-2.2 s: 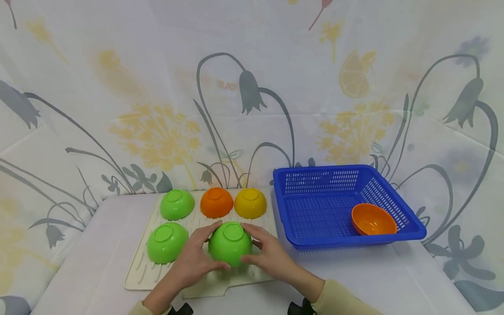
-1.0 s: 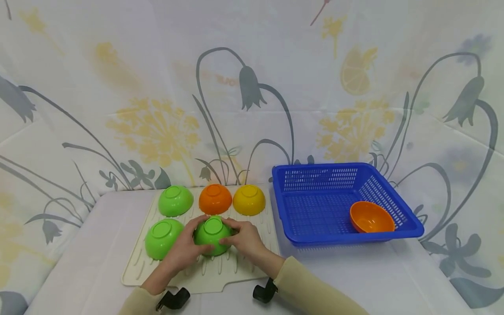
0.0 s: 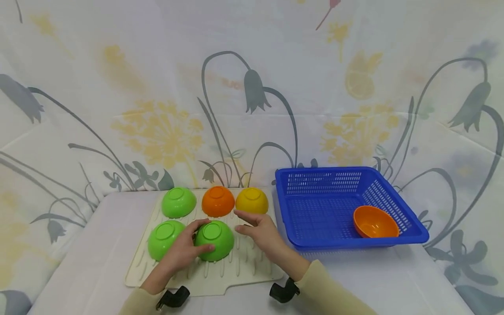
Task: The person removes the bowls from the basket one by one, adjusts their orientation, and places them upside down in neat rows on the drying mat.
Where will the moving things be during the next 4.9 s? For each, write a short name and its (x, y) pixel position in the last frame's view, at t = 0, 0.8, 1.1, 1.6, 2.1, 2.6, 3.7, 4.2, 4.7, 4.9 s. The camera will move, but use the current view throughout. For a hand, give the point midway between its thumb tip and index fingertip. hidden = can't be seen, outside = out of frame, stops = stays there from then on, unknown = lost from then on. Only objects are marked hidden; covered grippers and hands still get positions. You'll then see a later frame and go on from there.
orange plastic bowl: (376, 224) (376, 224) (376, 224) (376, 224) (376, 224) (370, 223) (341, 205) (321, 210) (303, 217) (289, 227)
left hand: (216, 231) (216, 232) (216, 232) (216, 232) (216, 232) (216, 232) (216, 232) (216, 231) (221, 224) (237, 226)
right hand: (236, 217) (310, 185) (341, 179) (358, 195) (359, 206) (364, 207) (347, 189) (327, 193) (311, 200) (300, 207)

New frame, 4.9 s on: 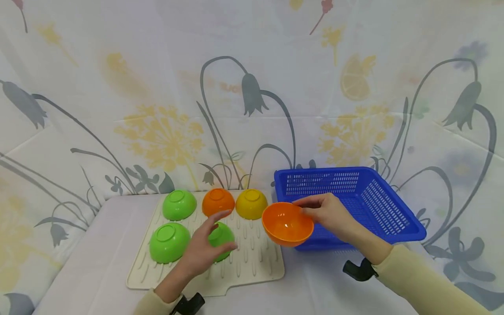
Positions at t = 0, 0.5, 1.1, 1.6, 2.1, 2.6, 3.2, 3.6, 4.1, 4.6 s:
orange plastic bowl: (287, 224) (264, 228) (247, 227) (244, 232) (247, 234) (248, 233) (247, 238) (248, 241) (249, 244) (256, 246)
left hand: (237, 226) (256, 228) (246, 219) (251, 226) (253, 227) (247, 228) (248, 236) (250, 238) (250, 242) (255, 243)
right hand: (299, 207) (281, 214) (265, 222) (263, 214) (251, 223) (264, 218) (263, 229) (257, 237) (260, 239) (265, 239)

